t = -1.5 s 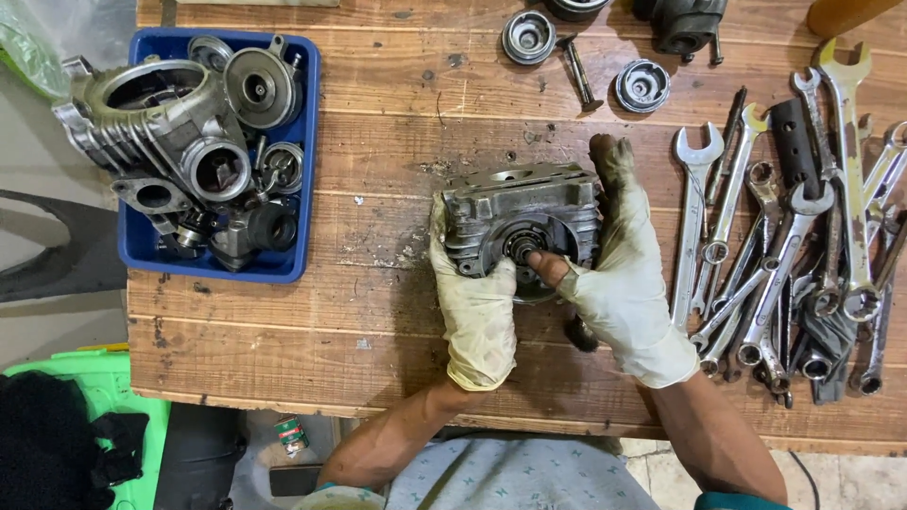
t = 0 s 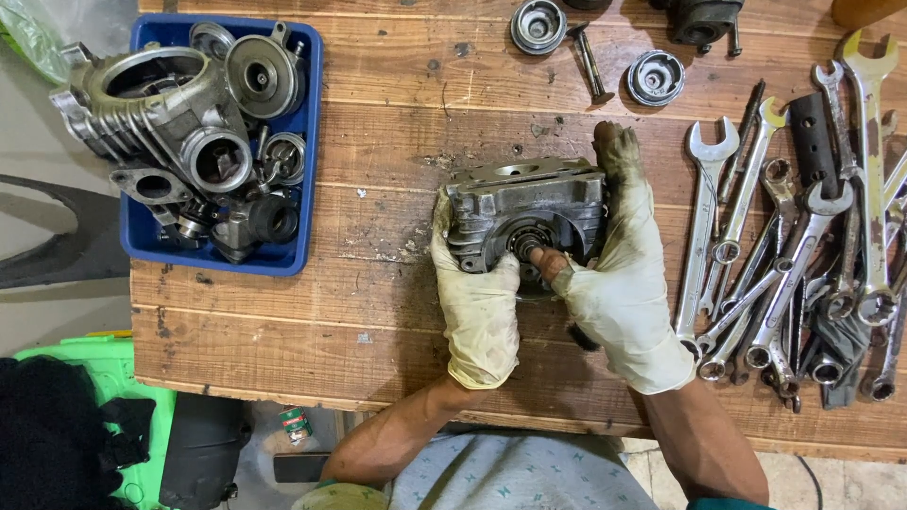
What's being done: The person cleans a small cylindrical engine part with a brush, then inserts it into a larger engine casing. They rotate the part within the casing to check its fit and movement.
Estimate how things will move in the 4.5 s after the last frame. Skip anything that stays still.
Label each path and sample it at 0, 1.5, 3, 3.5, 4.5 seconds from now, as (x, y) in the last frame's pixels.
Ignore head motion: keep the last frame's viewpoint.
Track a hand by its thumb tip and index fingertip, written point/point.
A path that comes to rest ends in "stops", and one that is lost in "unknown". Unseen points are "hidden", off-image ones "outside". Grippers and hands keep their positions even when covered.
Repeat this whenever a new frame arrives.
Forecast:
grey metal engine casing with round bearing recess: (524, 222) (530, 238) (535, 238) (539, 235) (529, 231)
left hand: (507, 256)/(451, 216) (467, 270)/(417, 224) (498, 234)/(457, 174) (509, 237)/(461, 173) (509, 245)/(433, 182)
right hand: (532, 249)/(612, 134) (588, 331)/(631, 282) (519, 362)/(516, 329) (516, 363)/(512, 332) (521, 369)/(516, 325)

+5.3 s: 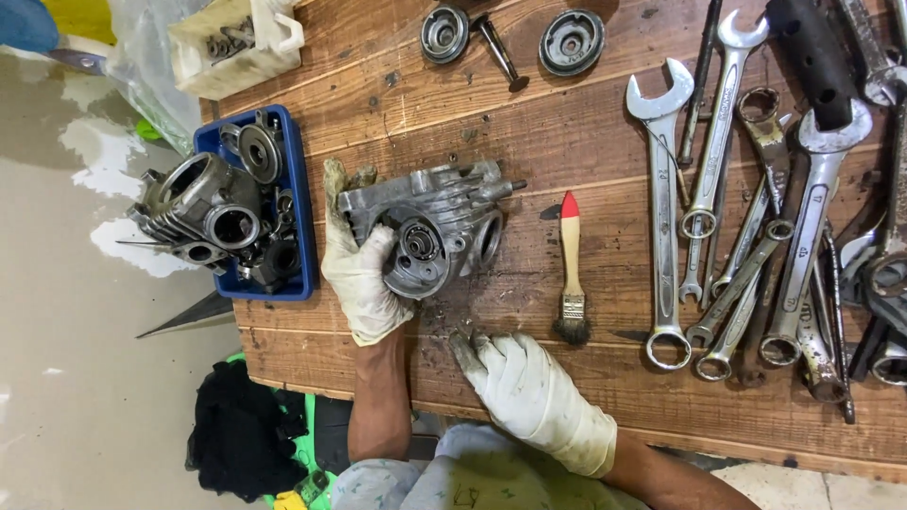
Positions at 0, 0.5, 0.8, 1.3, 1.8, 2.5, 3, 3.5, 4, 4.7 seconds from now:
grey metal engine casing with round bearing recess: (425, 227) (419, 215) (417, 213) (414, 212) (417, 212) (410, 210) (411, 219) (415, 245) (414, 254) (421, 255)
small cylindrical camshaft with ball bearing: (418, 239) (406, 228) (406, 229) (404, 228) (405, 227) (401, 228) (400, 238) (413, 260) (416, 270) (416, 270)
left hand: (395, 225)/(334, 174) (387, 209)/(335, 152) (388, 206)/(336, 153) (378, 201)/(315, 151) (382, 208)/(334, 153) (379, 203)/(292, 149) (367, 207)/(302, 149) (388, 226)/(312, 168) (379, 238)/(291, 176) (382, 228)/(357, 187)
right hand: (482, 364)/(460, 340) (483, 361)/(459, 338) (482, 361)/(457, 337) (484, 371)/(450, 334) (491, 381)/(451, 335) stops

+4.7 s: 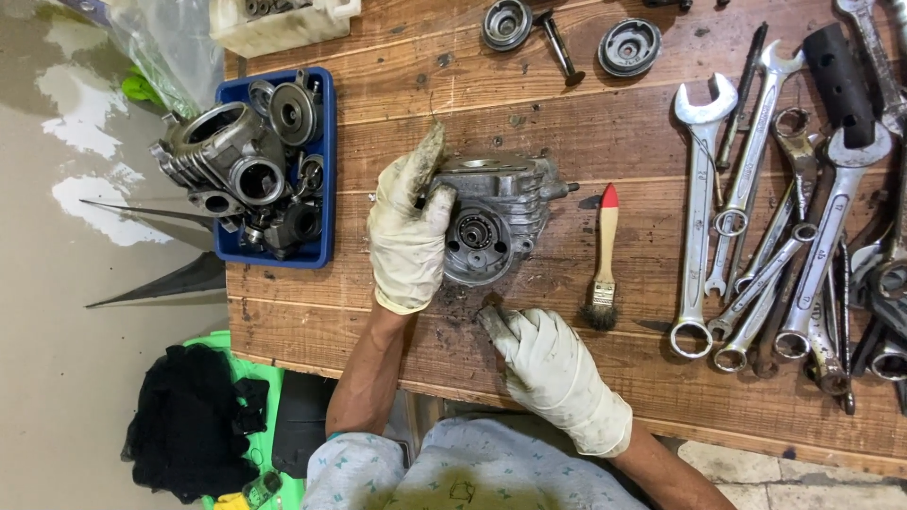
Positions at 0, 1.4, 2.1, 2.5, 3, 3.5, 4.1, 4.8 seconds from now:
left hand: (446, 187)/(432, 141) (468, 240)/(435, 145) (479, 248)/(444, 152) (471, 243)/(446, 153) (472, 254)/(449, 152) (473, 240)/(447, 151) stops

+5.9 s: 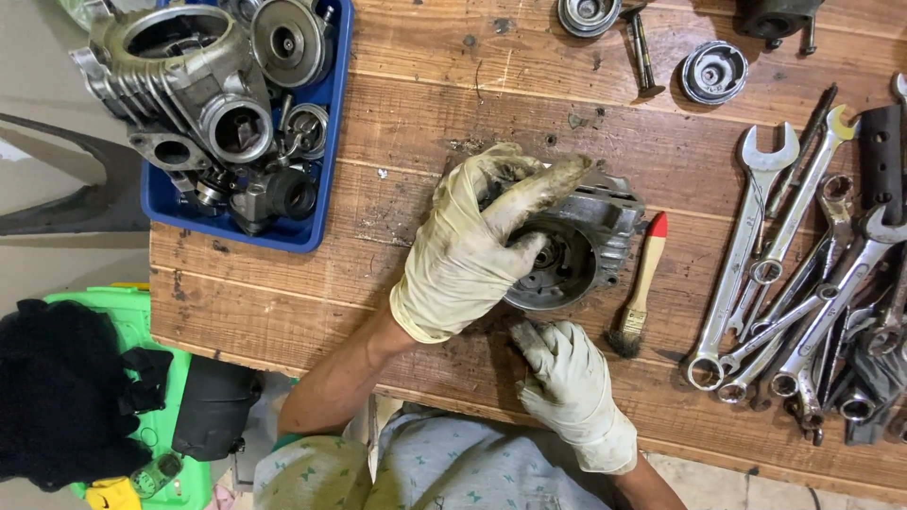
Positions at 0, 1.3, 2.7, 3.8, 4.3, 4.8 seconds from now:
grey metal engine casing with round bearing recess: (556, 237) (549, 234) (526, 211) (558, 237) (560, 268) (562, 274)
small cylindrical camshaft with ball bearing: (544, 252) (533, 251) (515, 237) (545, 250) (547, 267) (549, 273)
left hand: (535, 230)/(560, 168) (557, 255)/(571, 170) (537, 233)/(560, 163) (542, 258)/(566, 174) (545, 277)/(574, 175) (527, 263)/(576, 175)
right hand: (535, 370)/(520, 327) (530, 361)/(521, 326) (509, 345)/(503, 321) (528, 351)/(519, 320) (541, 369)/(519, 334) (542, 371)/(523, 338)

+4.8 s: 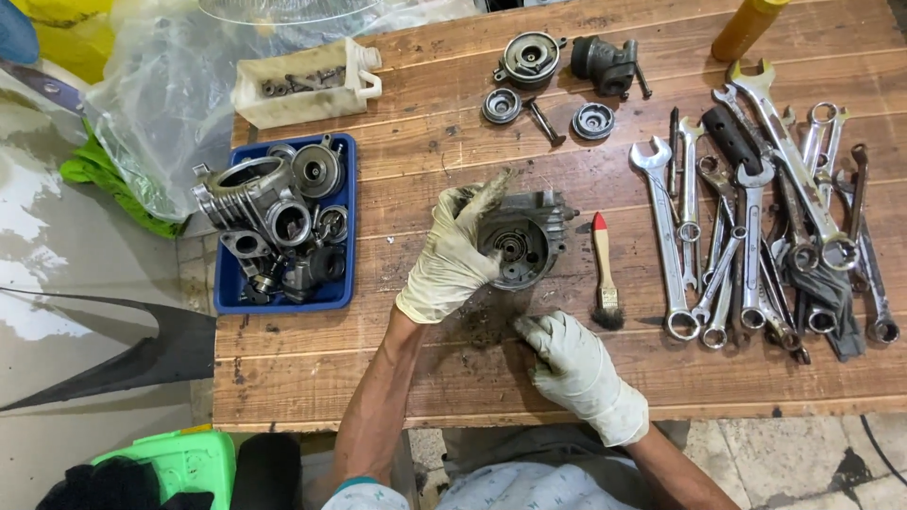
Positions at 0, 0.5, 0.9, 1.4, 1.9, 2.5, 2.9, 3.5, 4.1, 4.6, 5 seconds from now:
left hand: (496, 251)/(502, 177) (512, 256)/(502, 179) (511, 258)/(501, 177) (510, 254)/(500, 176) (503, 253)/(502, 174) (518, 223)/(496, 183) (530, 222)/(517, 204) (549, 269)/(544, 207) (570, 292)/(558, 208) (571, 290)/(539, 199) (551, 283)/(497, 218)

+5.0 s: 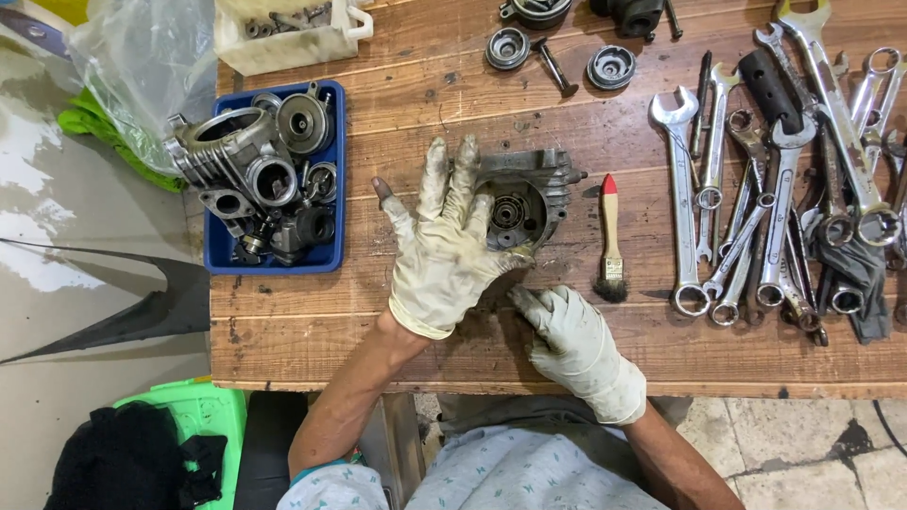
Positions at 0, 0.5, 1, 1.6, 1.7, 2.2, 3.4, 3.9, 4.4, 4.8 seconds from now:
left hand: (544, 254)/(488, 179) (519, 265)/(519, 203) (479, 221)/(479, 200) (443, 220)/(431, 179) (442, 226)/(427, 187) (489, 248)/(476, 219) (498, 247)/(469, 191) stops
right hand: (543, 336)/(516, 293) (541, 334)/(514, 291) (542, 335)/(514, 291) (548, 336)/(514, 309) (537, 337)/(514, 306) (539, 340)/(512, 306) (544, 344)/(512, 310) (576, 347)/(571, 309) (758, 236)/(765, 190) (686, 175)/(698, 163)

